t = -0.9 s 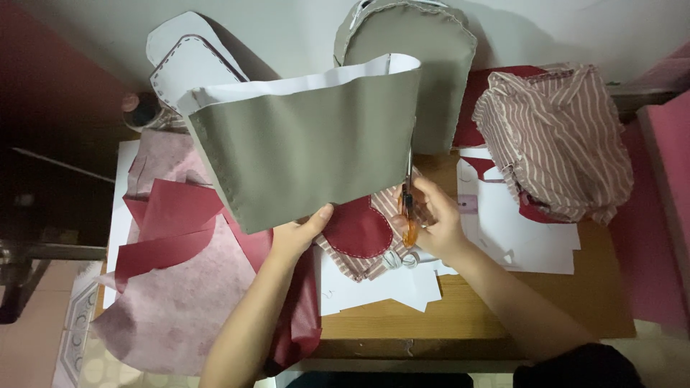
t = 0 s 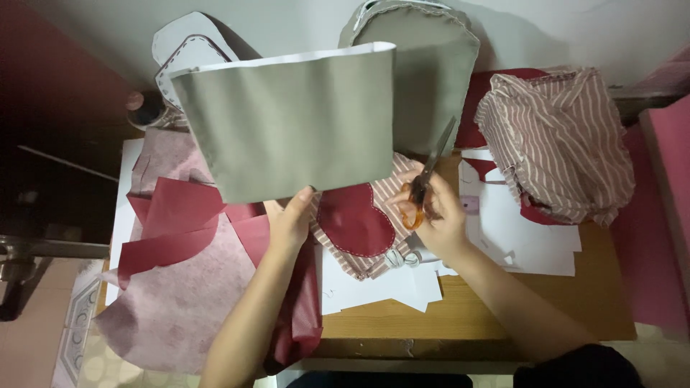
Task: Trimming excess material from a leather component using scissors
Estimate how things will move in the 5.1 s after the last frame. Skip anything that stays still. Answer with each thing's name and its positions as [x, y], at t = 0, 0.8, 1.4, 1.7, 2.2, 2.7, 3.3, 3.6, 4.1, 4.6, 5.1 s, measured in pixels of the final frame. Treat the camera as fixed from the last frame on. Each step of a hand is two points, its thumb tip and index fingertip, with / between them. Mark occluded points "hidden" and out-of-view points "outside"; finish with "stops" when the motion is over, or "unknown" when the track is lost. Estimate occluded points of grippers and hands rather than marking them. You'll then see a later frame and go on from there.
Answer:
grey-green leather pouch with white lining: [289, 124] [304, 125] [311, 131] [306, 133] [288, 131] [277, 134] [261, 143] [260, 146] [265, 146] [269, 142] [279, 132]
orange-handled scissors: [423, 181] [404, 212] [399, 197] [399, 196] [404, 195] [405, 192] [405, 191] [405, 192] stops
left hand: [312, 187]/[291, 163] [276, 188]/[282, 152] [276, 189]/[277, 149] [276, 197]/[273, 152] [273, 201]/[270, 152] [272, 202]/[279, 157] [280, 206]/[278, 165] [286, 207]/[283, 171] [288, 203]/[289, 166] [294, 210]/[300, 182] [300, 196]/[313, 186]
right hand: [399, 204]/[417, 170] [399, 218]/[412, 180] [409, 204]/[405, 186] [411, 203]/[404, 186] [415, 200]/[408, 183] [417, 198]/[409, 181] [415, 197]/[407, 180] [415, 197]/[407, 178] [410, 200]/[403, 184] [407, 200]/[401, 185] [396, 210]/[399, 189]

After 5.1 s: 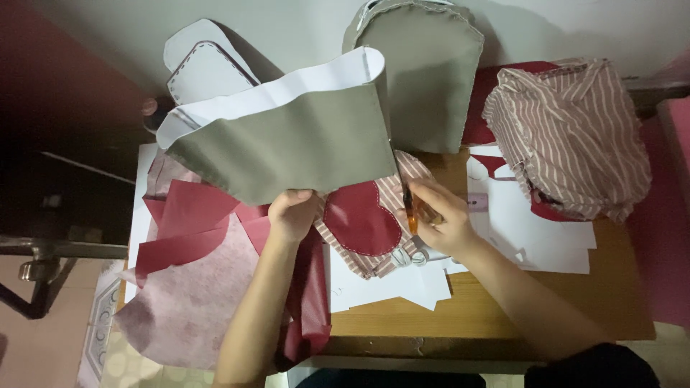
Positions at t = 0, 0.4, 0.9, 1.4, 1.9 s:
grey-green leather pouch with white lining: [285, 133] [295, 131] [300, 131] [305, 134] [319, 143]
orange-handled scissors: [408, 194] [409, 189] [412, 188] [416, 186] [424, 184]
left hand: [307, 196]/[319, 185] [312, 190]/[330, 197] [311, 188]/[333, 183] [319, 198]/[322, 168] [320, 202]/[322, 177]
right hand: [403, 208]/[405, 187] [397, 214]/[406, 186] [402, 212]/[412, 184] [403, 210]/[416, 179] [412, 207]/[427, 176]

